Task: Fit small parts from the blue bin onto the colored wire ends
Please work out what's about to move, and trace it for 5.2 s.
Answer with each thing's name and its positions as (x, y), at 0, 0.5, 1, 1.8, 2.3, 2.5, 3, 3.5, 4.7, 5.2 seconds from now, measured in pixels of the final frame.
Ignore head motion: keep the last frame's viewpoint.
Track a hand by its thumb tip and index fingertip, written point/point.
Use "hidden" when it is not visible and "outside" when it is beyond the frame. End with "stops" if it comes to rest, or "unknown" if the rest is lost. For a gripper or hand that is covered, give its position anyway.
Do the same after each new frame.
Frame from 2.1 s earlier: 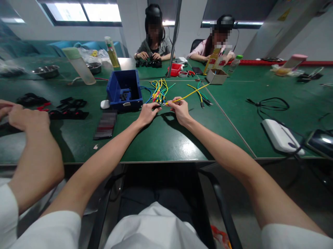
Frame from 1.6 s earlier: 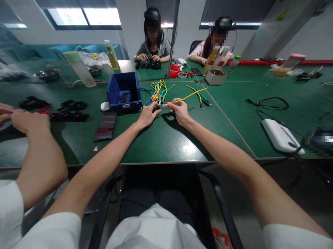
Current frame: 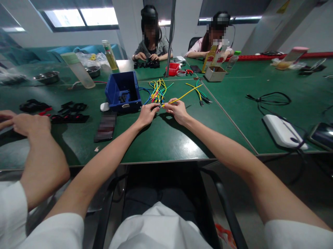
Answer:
right hand: (164, 105)/(170, 103) (164, 105)/(169, 103) (163, 106)/(168, 105) (164, 108)/(169, 107) (165, 109)/(169, 108) (165, 109)/(169, 107) (164, 109)/(168, 107) stops

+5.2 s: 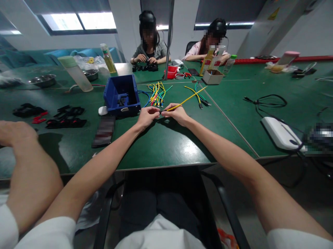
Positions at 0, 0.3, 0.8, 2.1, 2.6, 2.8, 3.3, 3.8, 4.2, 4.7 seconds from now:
yellow wire with ring terminal: (186, 100) (188, 99) (188, 99) (183, 82) (176, 79) (174, 80) (179, 81) (181, 82) (185, 76) (192, 77)
small black sleeve: (160, 112) (161, 111) (161, 113) (170, 105) (173, 103) (173, 103) (178, 101) (184, 98) (192, 94) (199, 93)
left hand: (162, 114)/(160, 112) (162, 113)/(161, 111) (162, 115)/(161, 113) (164, 114)/(164, 109) (158, 113)/(156, 109) (155, 113)/(156, 111) (157, 111)/(156, 108) (154, 111)/(155, 109) stops
right hand: (161, 114)/(166, 111) (161, 113)/(167, 110) (162, 114)/(166, 111) (166, 107)/(166, 104) (171, 106)/(169, 101) (171, 106)/(170, 99) (176, 104)/(176, 96) (183, 101)/(182, 95) (191, 98)/(190, 93) (199, 97)/(198, 91)

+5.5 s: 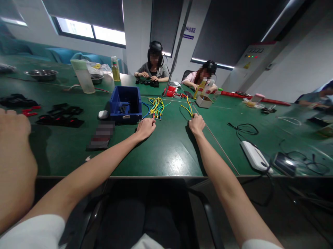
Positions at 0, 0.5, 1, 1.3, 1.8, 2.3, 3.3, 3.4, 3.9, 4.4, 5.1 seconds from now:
yellow wire with ring terminal: (189, 105) (190, 108) (190, 113) stops
red wire with ring terminal: (154, 114) (154, 114) (154, 114) (154, 114) (152, 113) (152, 112) (153, 113) (153, 113) (162, 116) (170, 116) (172, 117)
left hand: (154, 124)/(156, 123) (157, 122)/(159, 122) (158, 120)/(159, 121) (157, 120)/(159, 119) (157, 120)/(158, 119) (157, 121)/(159, 121) (158, 121)/(159, 122) (158, 121)/(160, 121) (161, 125)/(164, 125) (146, 111)/(148, 109) (136, 112)/(133, 114)
right hand: (193, 120)/(193, 117) (194, 121)/(193, 118) (195, 122)/(194, 120) (195, 122)/(195, 119) (195, 122)/(195, 119) (195, 122)/(194, 120) (190, 118)/(190, 116) (187, 117)/(187, 116) (163, 117)/(161, 123) (164, 118)/(168, 120) (168, 115)/(169, 119)

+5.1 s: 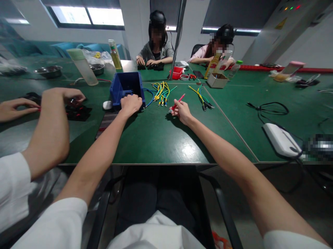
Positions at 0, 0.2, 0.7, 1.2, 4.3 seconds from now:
left hand: (138, 99)/(137, 101) (139, 99)/(137, 102) (138, 97)/(137, 98) (138, 95)/(136, 94) (170, 119)/(166, 134)

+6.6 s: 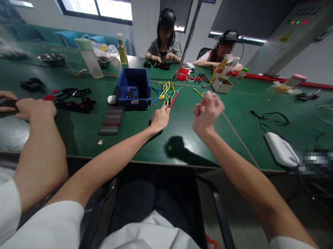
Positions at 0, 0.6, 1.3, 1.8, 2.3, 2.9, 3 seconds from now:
red wire with ring terminal: (174, 100) (181, 111) (184, 109) (184, 109) (187, 107) (183, 109) (183, 108)
left hand: (169, 109)/(169, 113) (169, 116)/(171, 113) (167, 112)/(170, 109) (167, 110)/(169, 107) (169, 111)/(169, 112) (167, 107)/(167, 113) (167, 107)/(168, 112)
right hand: (200, 94)/(194, 103) (189, 105)/(189, 106) (193, 103)/(195, 107) (194, 102)/(195, 107) (198, 100)/(199, 106) (193, 102)/(194, 107) (192, 102)/(193, 107)

